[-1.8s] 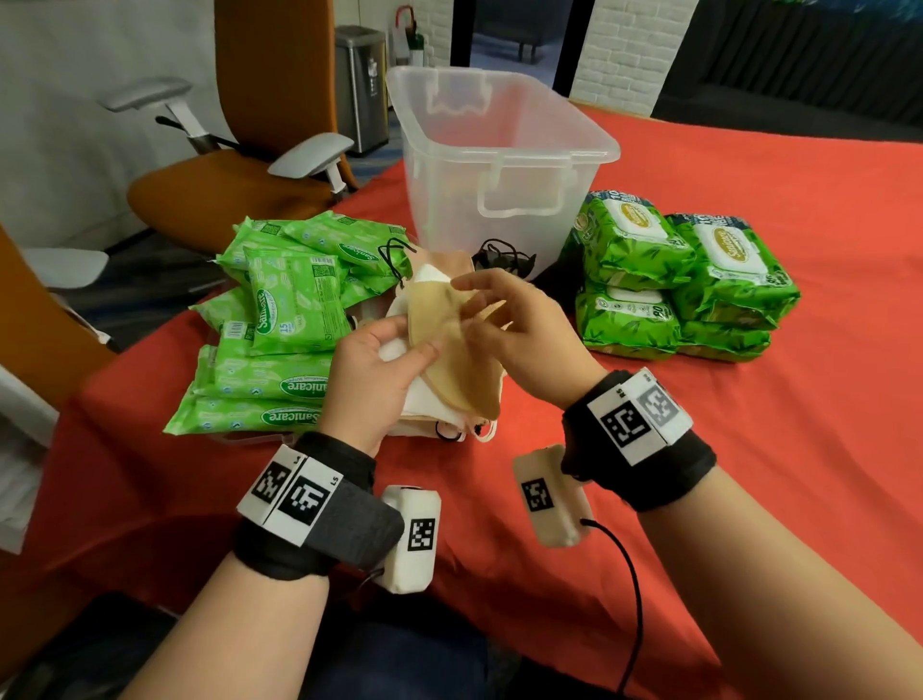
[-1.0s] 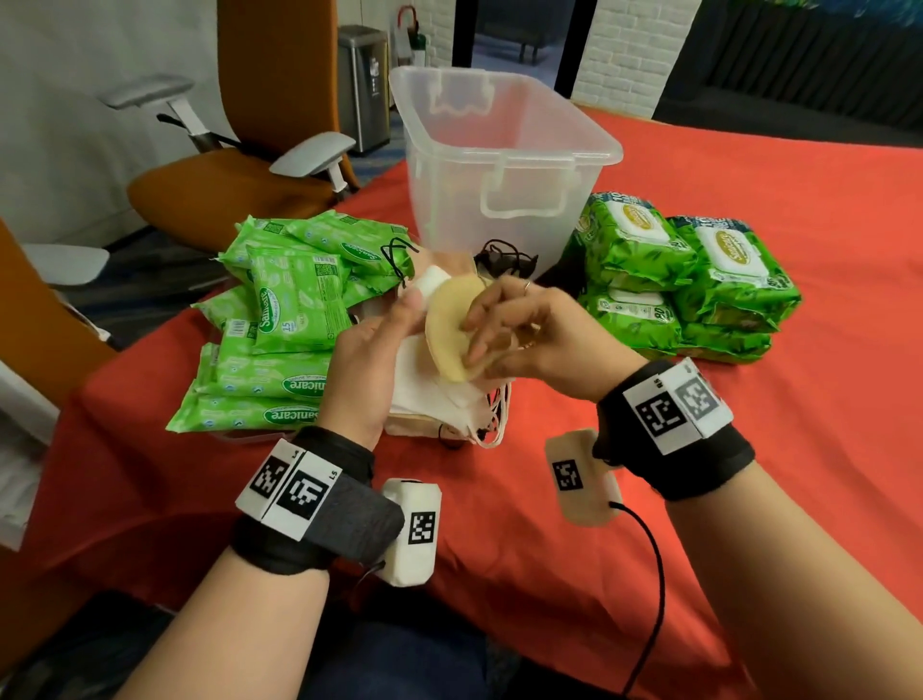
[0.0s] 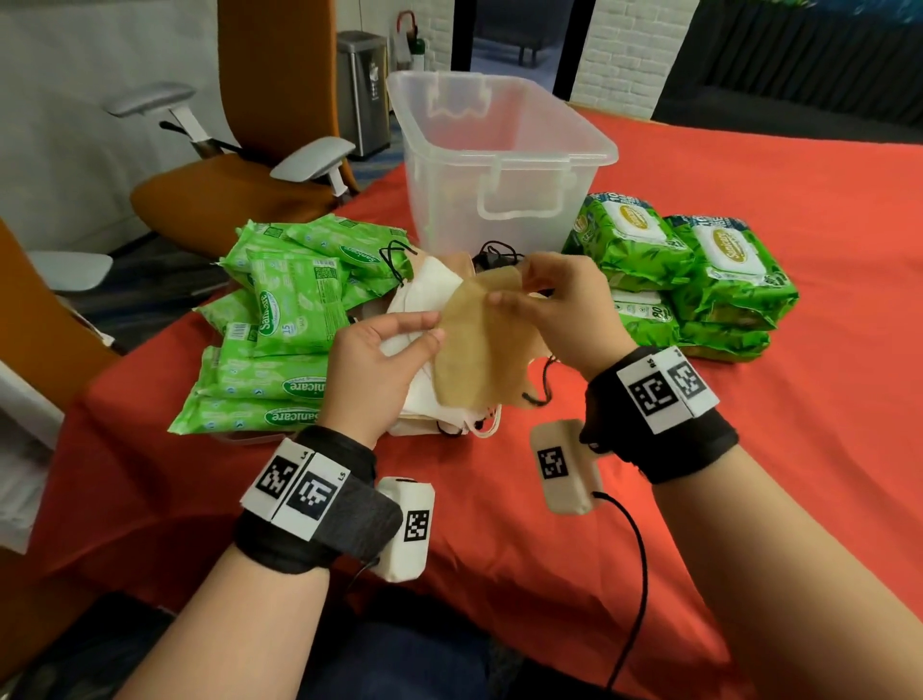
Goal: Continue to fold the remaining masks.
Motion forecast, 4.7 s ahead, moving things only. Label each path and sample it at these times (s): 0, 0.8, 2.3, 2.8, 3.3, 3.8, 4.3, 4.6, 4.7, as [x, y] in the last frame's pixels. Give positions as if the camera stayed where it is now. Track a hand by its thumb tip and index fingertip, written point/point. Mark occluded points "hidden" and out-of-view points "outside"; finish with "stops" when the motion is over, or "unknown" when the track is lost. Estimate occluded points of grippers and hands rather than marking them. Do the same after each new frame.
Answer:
stack of folded face masks: [423, 339] [423, 354] [455, 346] [444, 348] [422, 332] [423, 337] [427, 334] [435, 314] [443, 320]
tan face mask: [483, 342] [482, 357] [458, 351] [444, 351] [425, 335] [423, 340] [428, 336] hidden hidden
tan face mask: [539, 329] [539, 329] [539, 329] [539, 329] [516, 309] [504, 320] [541, 267] [492, 365] [489, 349]
left hand: [443, 329]/[443, 313] [476, 360]/[449, 315] [447, 335]/[459, 310] [431, 340]/[441, 310] [405, 333]/[411, 308] [410, 340]/[417, 314] [419, 325]/[428, 300] [512, 329]/[490, 298] [508, 333]/[487, 299]
right hand: [482, 294]/[507, 295] [471, 305]/[487, 291] [453, 289]/[466, 255] [466, 384]/[464, 364] [526, 346]/[522, 289] [535, 319]/[530, 314] [548, 259]/[563, 268] [448, 274]/[465, 314] [472, 263]/[453, 285]

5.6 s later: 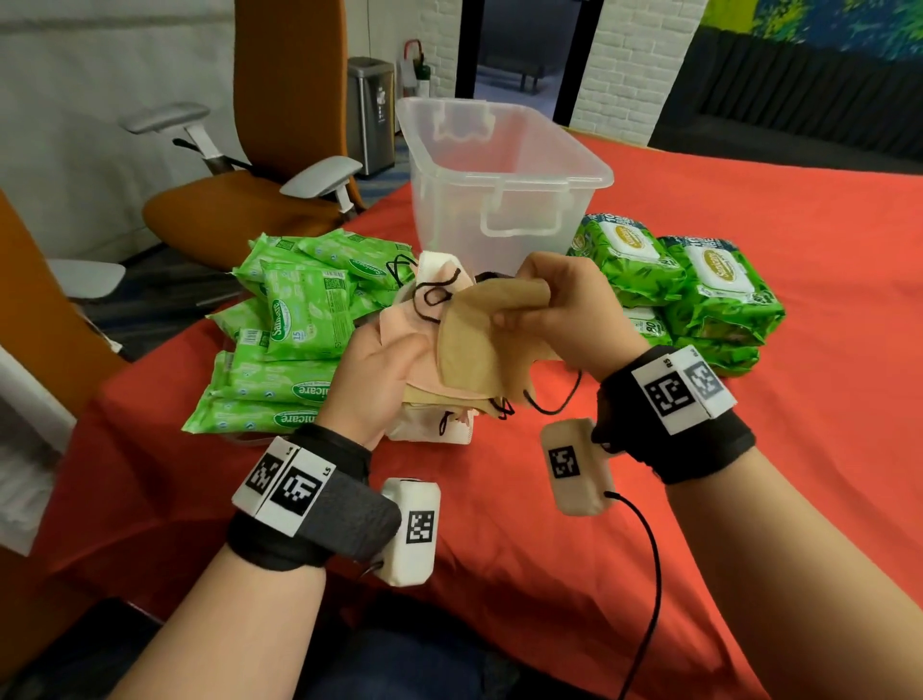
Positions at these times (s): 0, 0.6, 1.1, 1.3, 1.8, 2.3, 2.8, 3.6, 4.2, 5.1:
stack of folded face masks: [430, 339] [436, 355] [439, 354] [431, 343] [416, 356] [429, 319] [429, 319] [431, 349] [428, 338] [427, 322]
tan face mask: [487, 339] [525, 384] [522, 371] [484, 390] [459, 380] [464, 391] [464, 372] [537, 269] [438, 421] hidden
pink face mask: [418, 339] [433, 359] [441, 357] [422, 338] [432, 343] [442, 347] [475, 324] [554, 238] [464, 352] [473, 372]
left hand: [434, 336]/[450, 314] [452, 361]/[441, 308] [452, 359]/[442, 309] [449, 358]/[448, 307] [441, 372]/[429, 299] [452, 357]/[458, 333] [434, 349]/[442, 314] [414, 316]/[427, 312] [430, 332]/[430, 306] [442, 333]/[447, 304]
right hand: [492, 322]/[518, 307] [503, 315]/[449, 318] [512, 333]/[467, 256] [461, 369]/[434, 276] [448, 358]/[431, 309] [444, 351]/[447, 336] [477, 326]/[485, 316] [586, 261]/[572, 231] [477, 305]/[475, 282] [451, 321]/[473, 272]

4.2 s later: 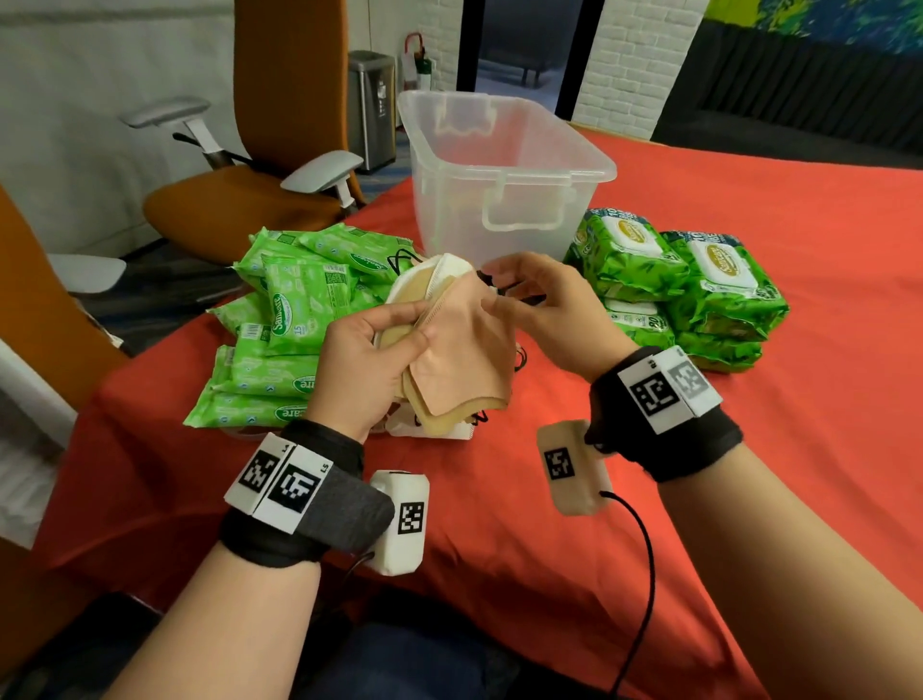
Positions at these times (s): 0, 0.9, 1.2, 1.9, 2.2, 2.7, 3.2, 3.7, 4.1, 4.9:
stack of folded face masks: [430, 332] [428, 316] [424, 316] [429, 347] [439, 352] [437, 340] [439, 339] [437, 340] [423, 328] [364, 328]
pink face mask: [466, 346] [475, 366] [471, 369] [490, 351] [489, 347] hidden hidden hidden hidden hidden
left hand: [432, 327]/[432, 300] [444, 327]/[449, 298] [448, 344]/[447, 301] [443, 329]/[447, 313] [431, 339]/[448, 307] [402, 324]/[430, 303] [419, 329]/[436, 314] [419, 341]/[421, 251] [417, 321]/[416, 292] [359, 324]/[361, 296]
right hand: [479, 299]/[477, 276] [453, 315]/[475, 266] [449, 315]/[474, 288] [461, 328]/[468, 282] [482, 320]/[510, 304] [450, 319]/[463, 308] [468, 301]/[467, 283] [440, 319]/[459, 255] [436, 391]/[414, 346] [454, 370]/[478, 341]

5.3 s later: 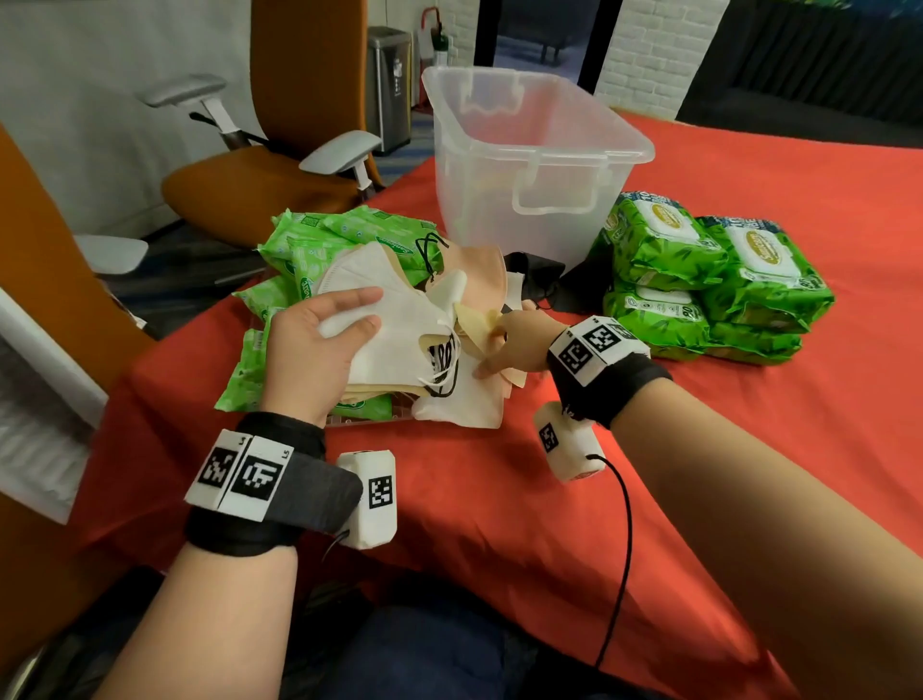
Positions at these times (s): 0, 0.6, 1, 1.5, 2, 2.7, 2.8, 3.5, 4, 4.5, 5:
stack of folded face masks: [387, 322] [400, 329] [455, 323] [477, 352] [475, 352] [468, 351] [463, 343] [442, 320] stops
tan face mask: [482, 332] [547, 266] [508, 251] [529, 267] [518, 256] [544, 293] [565, 289] [501, 343] [506, 291] [490, 333] [503, 342]
pink face mask: [467, 397] [506, 327] [500, 317] [463, 290] [469, 290] [488, 285] [512, 272] [474, 308] [478, 332] [476, 351] [477, 274]
left hand: [380, 317]/[382, 287] [387, 319]/[397, 292] [540, 350]/[499, 304] [476, 330]/[476, 309] [468, 338]/[455, 277] [466, 326]/[464, 295] [459, 321]/[461, 296] [468, 333]/[464, 295] [449, 330]/[446, 277] [477, 308]/[466, 303] [478, 325]/[468, 304]
right hand: [468, 367]/[499, 356] [518, 303]/[532, 304] [480, 297]/[480, 309] [537, 271]/[546, 284] [516, 273]/[499, 288] [494, 270]/[530, 284] [528, 257]/[563, 269] [477, 312]/[482, 321] [526, 304]/[516, 228] [475, 326]/[464, 284] [478, 315]/[504, 304]

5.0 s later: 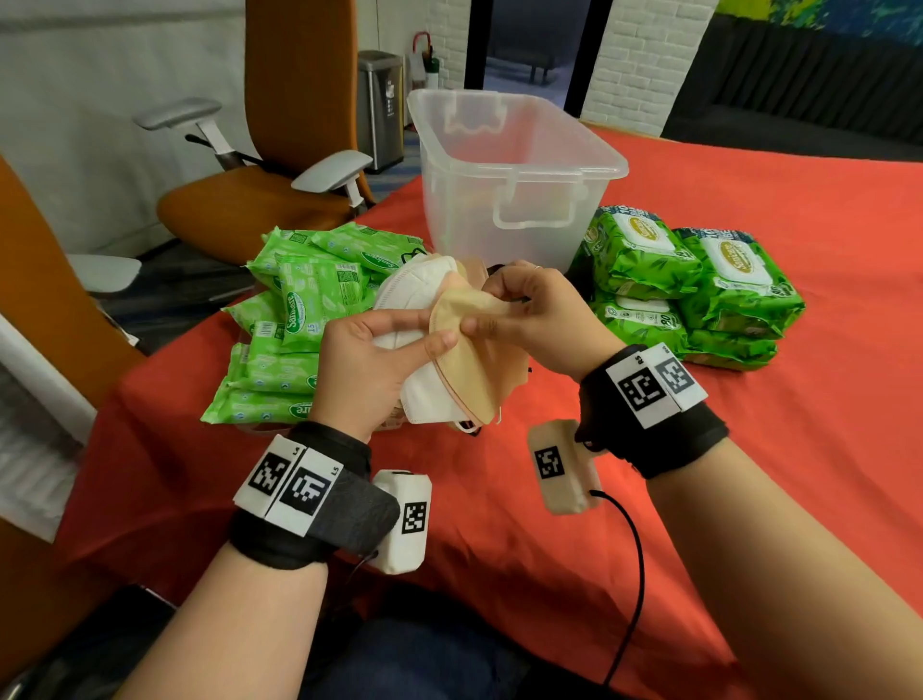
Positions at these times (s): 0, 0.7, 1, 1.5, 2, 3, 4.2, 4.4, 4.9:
stack of folded face masks: [420, 335] [420, 337] [422, 337] [426, 315] [442, 337] [455, 357] [485, 351] [485, 357] [469, 352]
tan face mask: [480, 351] [485, 356] [486, 358] [473, 356] [471, 373] [461, 360] [487, 354] [488, 360] [471, 355]
left hand: [455, 335]/[444, 315] [455, 344]/[440, 302] [450, 332]/[436, 298] [460, 329]/[450, 291] [463, 351]/[448, 283] [445, 339]/[455, 315] [472, 354]/[473, 269] [472, 352]/[478, 274] [465, 347]/[480, 320]
right hand: [456, 326]/[481, 314] [446, 334]/[471, 297] [454, 333]/[484, 316] [444, 323]/[474, 264] [457, 345]/[482, 315] [450, 298]/[465, 288] [478, 315]/[491, 273] [482, 302]/[488, 282] [491, 302]/[481, 283]

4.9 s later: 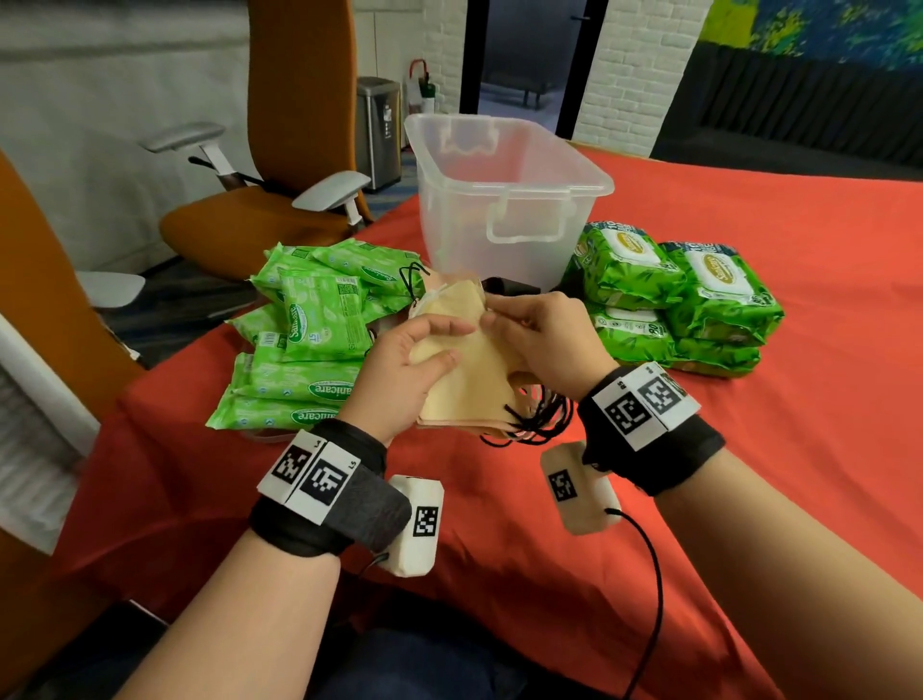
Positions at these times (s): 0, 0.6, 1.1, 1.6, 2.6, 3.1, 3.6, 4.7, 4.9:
stack of folded face masks: [464, 358] [401, 345] [396, 343] [427, 341] [438, 346] [440, 350] [445, 355] [473, 374] [469, 380]
tan face mask: [466, 361] [404, 348] [399, 345] [430, 343] hidden hidden hidden hidden hidden
black face mask: [511, 287] [511, 287] [497, 286] [477, 287] [467, 351] [458, 383] [458, 369] [460, 314] [458, 329]
white face mask: hidden [490, 315] [485, 304] [528, 284] [571, 279] [488, 320] [531, 288] [483, 386] [477, 399]
left hand: [461, 353]/[474, 327] [391, 345]/[405, 323] [389, 338]/[400, 313] [438, 315]/[448, 309] [442, 330]/[429, 286] [451, 326]/[451, 311] [439, 307]/[455, 321] [475, 356]/[472, 296] [478, 368]/[466, 294]
right hand: [485, 310]/[475, 293] [477, 340]/[500, 350] [469, 327]/[491, 324] [505, 280]/[484, 256] [587, 271]/[597, 243] [486, 321]/[539, 269] [549, 251]/[565, 252] [477, 330]/[480, 291] [472, 352]/[478, 316]

